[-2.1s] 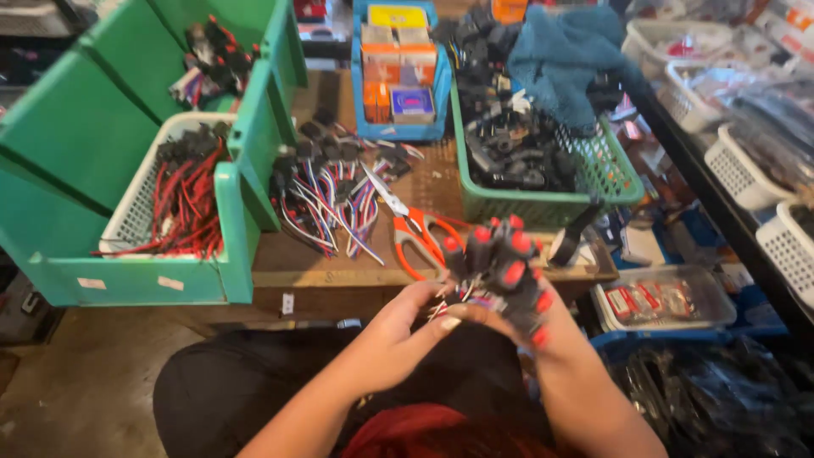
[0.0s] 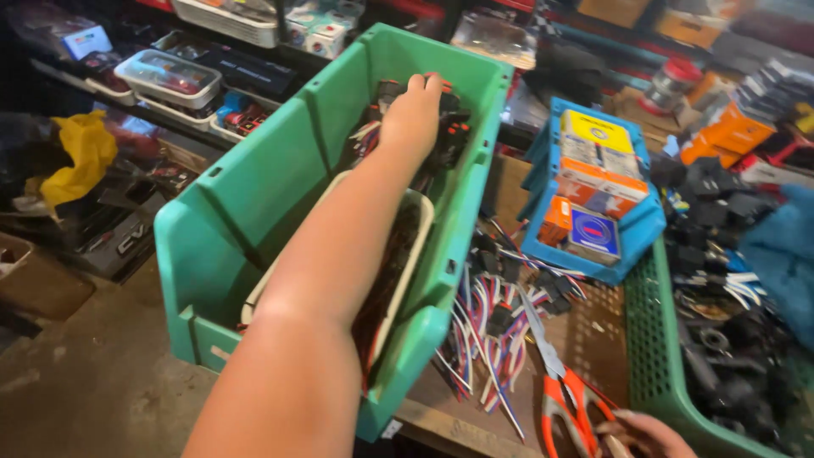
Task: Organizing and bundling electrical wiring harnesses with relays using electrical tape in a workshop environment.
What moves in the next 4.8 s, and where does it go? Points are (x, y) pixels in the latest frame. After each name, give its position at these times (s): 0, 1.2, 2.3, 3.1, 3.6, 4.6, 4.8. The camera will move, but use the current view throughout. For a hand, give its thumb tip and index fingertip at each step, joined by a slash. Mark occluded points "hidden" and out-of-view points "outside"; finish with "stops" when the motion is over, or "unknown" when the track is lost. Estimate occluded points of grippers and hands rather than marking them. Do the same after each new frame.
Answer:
taped bundle of red-button switches with wires: (440, 121) (423, 133) stops
orange-handled scissors: (563, 388) (593, 424) (586, 400) stops
left hand: (425, 104)/(428, 85) (522, 331)/(533, 289) (493, 296)/(494, 286) (482, 263)/(484, 261) (478, 262)/(477, 255) (472, 256)/(489, 259) (472, 256)/(487, 260)

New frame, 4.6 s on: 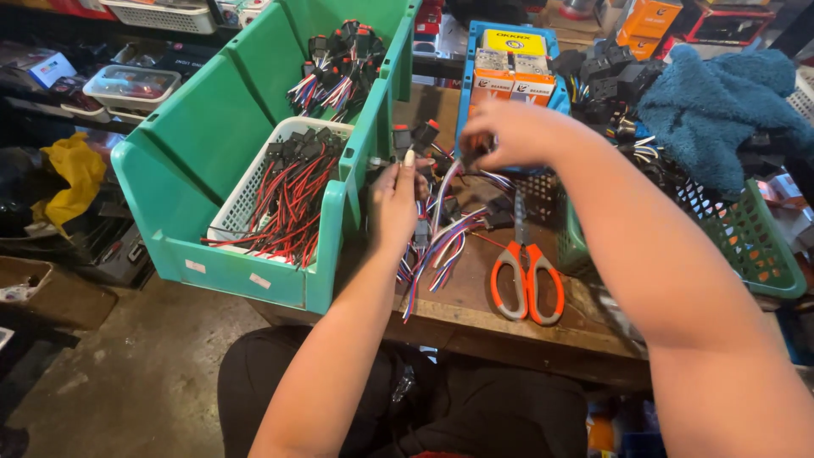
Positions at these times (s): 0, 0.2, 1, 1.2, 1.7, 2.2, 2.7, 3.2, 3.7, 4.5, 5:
loose bunch of red-button switches with wires: (412, 144) (415, 148) (414, 144) (410, 143) (416, 150) (422, 152) (411, 151) (414, 149) (395, 144) (404, 147) (392, 146)
left hand: (411, 161)/(428, 163) (411, 162)/(427, 165) (408, 162)/(416, 172) (411, 160)/(415, 172) (413, 165)/(426, 172) (419, 165)/(424, 175) (423, 172)/(416, 178) (425, 167)/(430, 172) (405, 162)/(410, 177) (413, 167)/(415, 179) (394, 162)/(401, 180)
right hand: (476, 170)/(462, 147) (452, 154)/(437, 129) (454, 153)/(417, 113) (505, 211)/(477, 179) (473, 188)/(461, 177) (476, 191)/(462, 146) (479, 200)/(468, 191) (425, 144)/(432, 131) (463, 205)/(445, 183) (428, 152)/(437, 145) (462, 204)/(442, 184)

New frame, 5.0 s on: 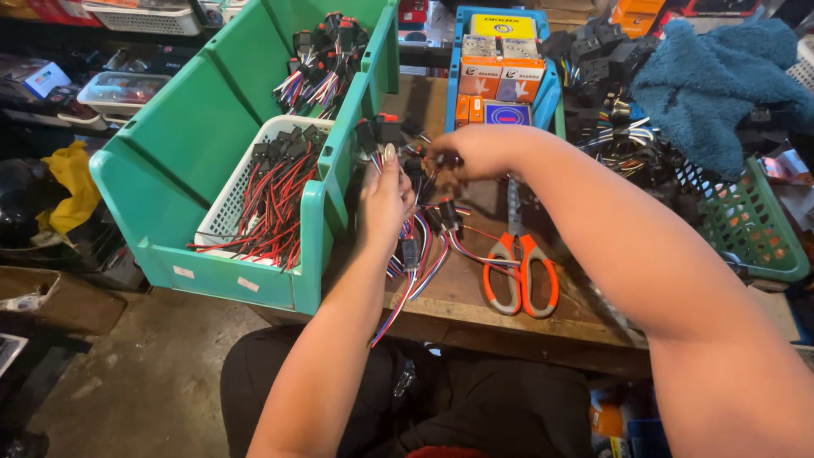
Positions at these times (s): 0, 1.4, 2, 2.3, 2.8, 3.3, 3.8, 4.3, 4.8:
left hand: (388, 153)/(396, 171) (384, 148)/(396, 166) (377, 147)/(404, 180) (378, 147)/(398, 169) (404, 151)/(406, 174) (391, 147)/(394, 171) (397, 151)/(405, 157) (415, 155)/(411, 171) (403, 153)/(405, 165)
right hand: (460, 193)/(438, 173) (439, 202)/(437, 195) (421, 136)/(418, 122) (416, 185)/(402, 147) (418, 151)/(408, 112) (439, 187)/(425, 161) (438, 166)/(422, 131) (437, 108)/(425, 100) (439, 199)/(428, 187)

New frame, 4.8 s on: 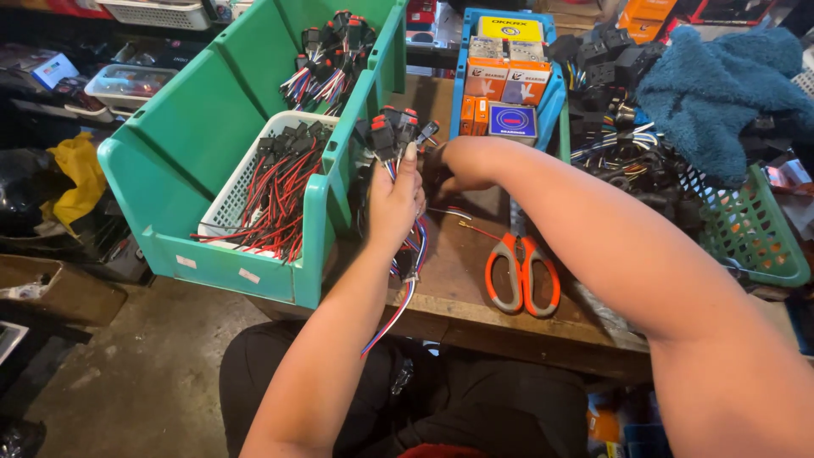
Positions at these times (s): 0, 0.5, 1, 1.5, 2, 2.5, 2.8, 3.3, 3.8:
loose bunch of red-button switches with wires: (394, 135) (395, 137) (403, 135) (427, 154) (403, 155) (405, 153) (406, 151) (414, 151) (406, 149)
orange-handled scissors: (519, 246) (519, 246) (519, 246) (519, 246) (519, 246) (518, 241) (472, 205) (443, 205) (443, 205)
short thin red wire: (482, 232) (482, 232) (482, 232) (482, 232) (488, 233) (487, 228) (464, 160) hidden hidden
left hand: (410, 151)/(412, 164) (405, 155)/(414, 165) (431, 176)/(423, 181) (447, 188)/(444, 178) (425, 170)/(426, 161) (427, 170)/(428, 159) (429, 167)/(429, 155) (432, 168)/(429, 158) (420, 170)/(413, 158)
right hand: (444, 199)/(434, 187) (435, 132)/(430, 120) (419, 142)/(415, 102) (421, 188)/(384, 126) (471, 217)/(485, 207) (475, 226)/(487, 219) (476, 146)/(474, 142) (451, 127)/(449, 131) (444, 282)/(419, 281)

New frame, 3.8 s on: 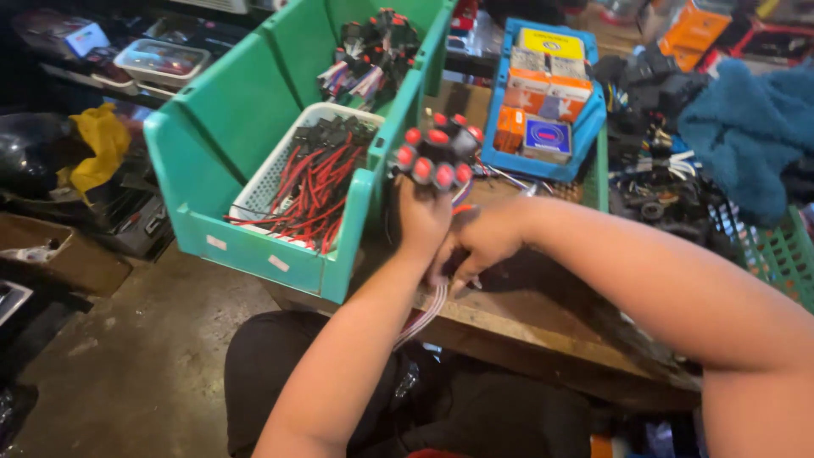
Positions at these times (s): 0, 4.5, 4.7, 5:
loose bunch of red-button switches with wires: (436, 153) (126, 290) (124, 285) (124, 284)
left hand: (447, 174)/(442, 162) (128, 286)/(170, 301) (124, 279)/(164, 297) (125, 276)/(163, 291)

